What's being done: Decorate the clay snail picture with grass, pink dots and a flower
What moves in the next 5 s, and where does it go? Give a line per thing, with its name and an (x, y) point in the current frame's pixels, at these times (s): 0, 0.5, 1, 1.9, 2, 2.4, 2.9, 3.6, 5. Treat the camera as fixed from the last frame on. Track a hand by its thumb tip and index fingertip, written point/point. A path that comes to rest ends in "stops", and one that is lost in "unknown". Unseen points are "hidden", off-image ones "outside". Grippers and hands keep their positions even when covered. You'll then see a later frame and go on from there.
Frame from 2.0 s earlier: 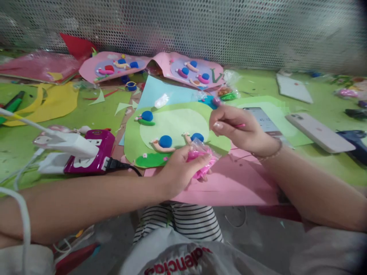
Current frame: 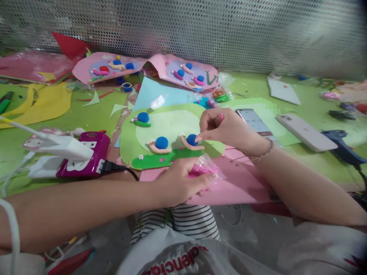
small bag of pink clay: (204, 170) (203, 171) (215, 190) (218, 212) (218, 213) (219, 213) (219, 213) stops
thin pink clay strip: (222, 117) (225, 116) (203, 129) (156, 153) (156, 151) (155, 153) (153, 153) (156, 155) (158, 159)
left hand: (217, 175)/(207, 178) (216, 176)/(206, 180) (225, 203)/(220, 203) (227, 225)/(204, 216) (226, 226)/(203, 215) (227, 225)/(204, 217) (227, 225)/(203, 217) (226, 225)/(201, 214) (228, 224)/(202, 214)
right hand: (193, 140)/(206, 134) (195, 134)/(196, 132) (177, 141)/(177, 137) (149, 151)/(147, 159) (146, 152)/(146, 159) (145, 157)/(146, 161) (141, 158)/(143, 161) (151, 154)/(147, 162) (157, 156)/(156, 162)

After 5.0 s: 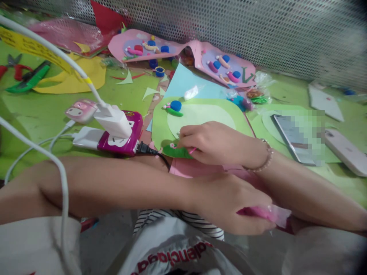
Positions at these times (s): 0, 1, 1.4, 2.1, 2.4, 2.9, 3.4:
small bag of pink clay: (265, 213) (266, 215) (265, 215) (263, 205) (249, 165) (241, 155) (245, 164)
thin pink clay strip: (192, 150) (188, 149) (192, 147) (228, 133) outside (313, 151) (311, 157)
left hand: (277, 229)/(245, 213) (277, 231)/(245, 215) (275, 231)/(244, 215) (278, 221)/(255, 214) (259, 169)/(254, 172) (242, 156)/(236, 158) (242, 166)/(240, 164)
right hand: (192, 146)/(188, 152) (187, 147)/(182, 153) (189, 145)/(182, 153) (206, 133)/(210, 139) (287, 152)/(290, 157) (275, 148)/(262, 153) (270, 162)/(257, 162)

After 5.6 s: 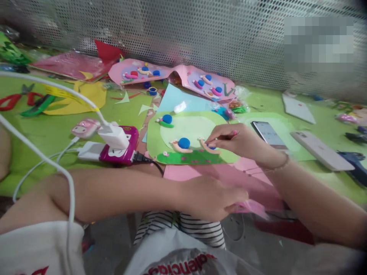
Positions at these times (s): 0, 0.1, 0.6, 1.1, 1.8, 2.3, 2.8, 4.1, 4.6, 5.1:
small bag of pink clay: (250, 207) (253, 217) (261, 224) (262, 225) (261, 226) (261, 225) (263, 226) (261, 216) (222, 165) (215, 124)
thin pink clay strip: (234, 134) (214, 134) (166, 150) (165, 153) hidden hidden hidden hidden (253, 145) hidden
left hand: (235, 208)/(240, 207) (232, 214)/(241, 216) (229, 220)/(247, 218) (228, 220)/(243, 221) (227, 221)/(247, 224) (227, 221)/(249, 226) (229, 221)/(245, 224) (238, 213)/(246, 214) (231, 164)/(228, 169) (248, 210)/(241, 188)
right hand: (204, 143)/(204, 145) (192, 141)/(197, 147) (164, 150)/(172, 155) (161, 155)/(169, 157) (159, 155)/(163, 158) (159, 154)/(162, 146) (160, 156)/(163, 141) (182, 139)/(189, 135) (233, 152)/(231, 157) (236, 121)/(233, 124)

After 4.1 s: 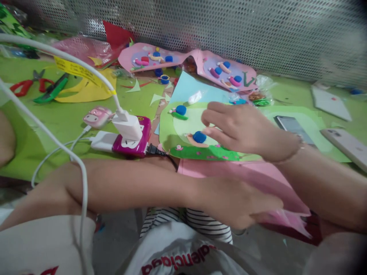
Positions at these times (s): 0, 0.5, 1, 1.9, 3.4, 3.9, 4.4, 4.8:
small bag of pink clay: (287, 221) (240, 163) (232, 117) (232, 117) (230, 118) (248, 98) (251, 100) (254, 101)
left hand: (264, 216)/(272, 218) (258, 163)/(251, 167) (278, 215)/(267, 189) (273, 199)/(265, 198) (251, 207)/(252, 178) stops
right hand: (204, 131)/(208, 128) (263, 149)/(259, 154) (259, 115)/(254, 118) (283, 109)/(278, 108) (242, 122)/(234, 115) (263, 106)/(260, 115) (267, 110)/(260, 115) (273, 107)/(261, 107)

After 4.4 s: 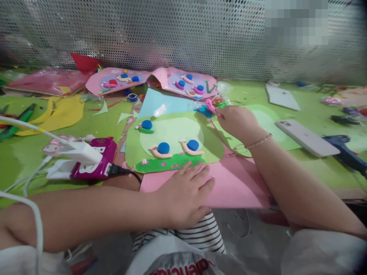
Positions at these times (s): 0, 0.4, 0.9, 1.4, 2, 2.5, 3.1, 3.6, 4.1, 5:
small bag of pink clay: (210, 107) (213, 108) (204, 119) (203, 119) (204, 119) (204, 119) (207, 120) stops
small bag of green clay: (222, 104) (222, 104) (222, 104) (222, 104) (222, 104) (222, 104) (222, 104) (226, 95) (226, 94) (230, 104)
small bag of orange clay: (217, 100) (217, 100) (217, 100) (217, 100) (217, 100) (217, 100) (217, 100) (217, 100) (217, 100) (214, 93)
right hand: (221, 115)/(219, 119) (224, 112)/(218, 112) (211, 125)/(209, 128) (210, 127)/(209, 129) (208, 127)/(209, 131) (208, 128)/(211, 131) (222, 116)/(221, 111) (230, 100)/(233, 96) (235, 82)/(235, 87) (212, 94)/(216, 91)

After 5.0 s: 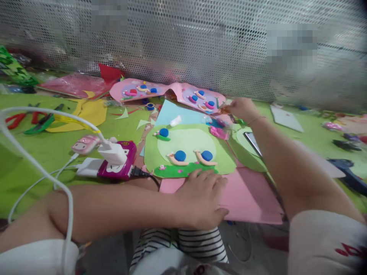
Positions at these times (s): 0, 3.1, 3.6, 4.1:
small bag of orange clay: (226, 109) (219, 179) (217, 174) (216, 172)
left hand: (229, 211)/(226, 180) (229, 185)/(231, 176) (227, 180)/(227, 175) (224, 177)/(227, 173)

